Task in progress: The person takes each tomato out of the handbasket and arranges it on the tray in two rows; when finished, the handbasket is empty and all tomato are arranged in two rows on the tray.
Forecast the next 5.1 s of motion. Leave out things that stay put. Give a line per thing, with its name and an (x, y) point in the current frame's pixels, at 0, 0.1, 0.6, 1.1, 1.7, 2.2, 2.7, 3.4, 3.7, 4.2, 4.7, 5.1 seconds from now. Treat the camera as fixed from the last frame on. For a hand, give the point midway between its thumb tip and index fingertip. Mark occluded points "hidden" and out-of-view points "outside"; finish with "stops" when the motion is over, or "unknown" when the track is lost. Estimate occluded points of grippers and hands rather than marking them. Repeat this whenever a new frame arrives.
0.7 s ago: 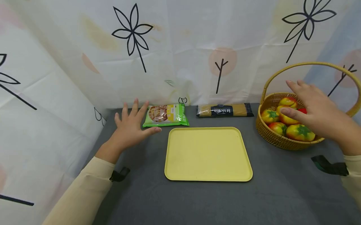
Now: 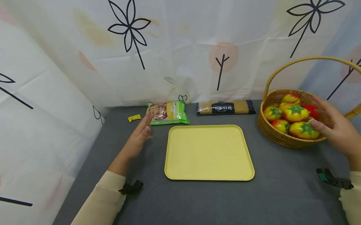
yellow-red tomato: (303, 131) (303, 131) (303, 131) (305, 128) (305, 122) (277, 124) (258, 126) (213, 135) (201, 132) (187, 132) (178, 128) (176, 128)
left hand: (149, 118) (150, 120) (164, 134) (169, 143) (169, 143) unknown
right hand: (312, 107) (311, 110) (300, 121) (303, 126) (303, 120) (276, 123) (256, 128) (211, 136) (198, 134) (183, 132) (175, 129) (173, 128)

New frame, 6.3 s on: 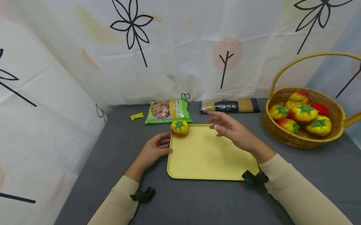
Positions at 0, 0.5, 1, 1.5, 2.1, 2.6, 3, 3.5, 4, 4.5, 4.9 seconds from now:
yellow-red tomato: (303, 114) (303, 114) (303, 114) (303, 114) (303, 114) (303, 114) (303, 114) (303, 113) (307, 110) (309, 106) (304, 104)
right hand: (210, 120) (243, 106) (286, 93) (329, 86) (343, 89) (328, 96) (308, 103) (304, 107) (308, 104) (312, 102) (307, 100)

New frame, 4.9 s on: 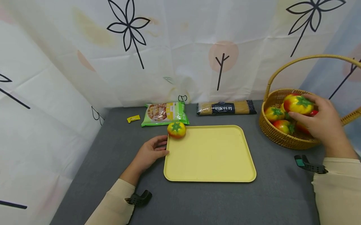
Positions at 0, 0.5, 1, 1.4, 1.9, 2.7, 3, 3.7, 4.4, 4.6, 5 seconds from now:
yellow-red tomato: (298, 105) (285, 106) (270, 109) (262, 110) (245, 117) (220, 126) (211, 125) (199, 127) (196, 128) stops
right hand: (301, 102) (284, 103) (267, 106) (259, 108) (241, 116) (216, 125) (206, 124) (195, 126) (191, 127) stops

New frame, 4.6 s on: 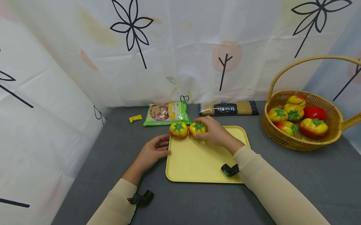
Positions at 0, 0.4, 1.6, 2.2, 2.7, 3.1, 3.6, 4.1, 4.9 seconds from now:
yellow-red tomato: (288, 128) (288, 128) (288, 128) (288, 128) (288, 128) (288, 128) (288, 128) (286, 127) (285, 119)
right hand: (193, 129) (193, 128) (226, 116) (261, 110) (285, 103) (297, 103) (295, 109) (286, 114) (284, 114)

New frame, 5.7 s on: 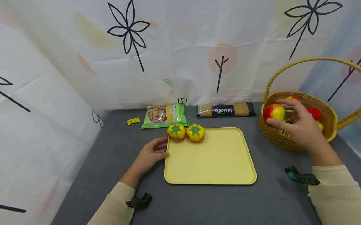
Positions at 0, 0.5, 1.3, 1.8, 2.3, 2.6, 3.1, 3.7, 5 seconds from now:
yellow-red tomato: (274, 114) (257, 119) (232, 130) (224, 130) (218, 131) (218, 131) (216, 131) stops
right hand: (273, 111) (256, 118) (231, 130) (220, 130) (214, 131) (213, 131) (211, 130) (210, 130) (242, 106)

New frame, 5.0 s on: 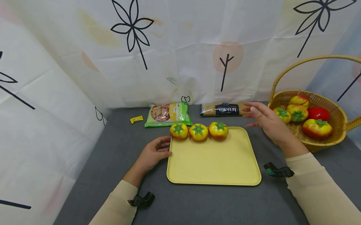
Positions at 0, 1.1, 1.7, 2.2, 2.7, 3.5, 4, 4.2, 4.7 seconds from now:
yellow-red tomato: (282, 116) (282, 116) (282, 116) (282, 116) (280, 120) (279, 118) (280, 113) (280, 112) (277, 110)
right hand: (247, 106) (294, 97) (291, 100) (286, 105) (279, 112) (278, 113) (280, 110) (280, 108) (275, 106)

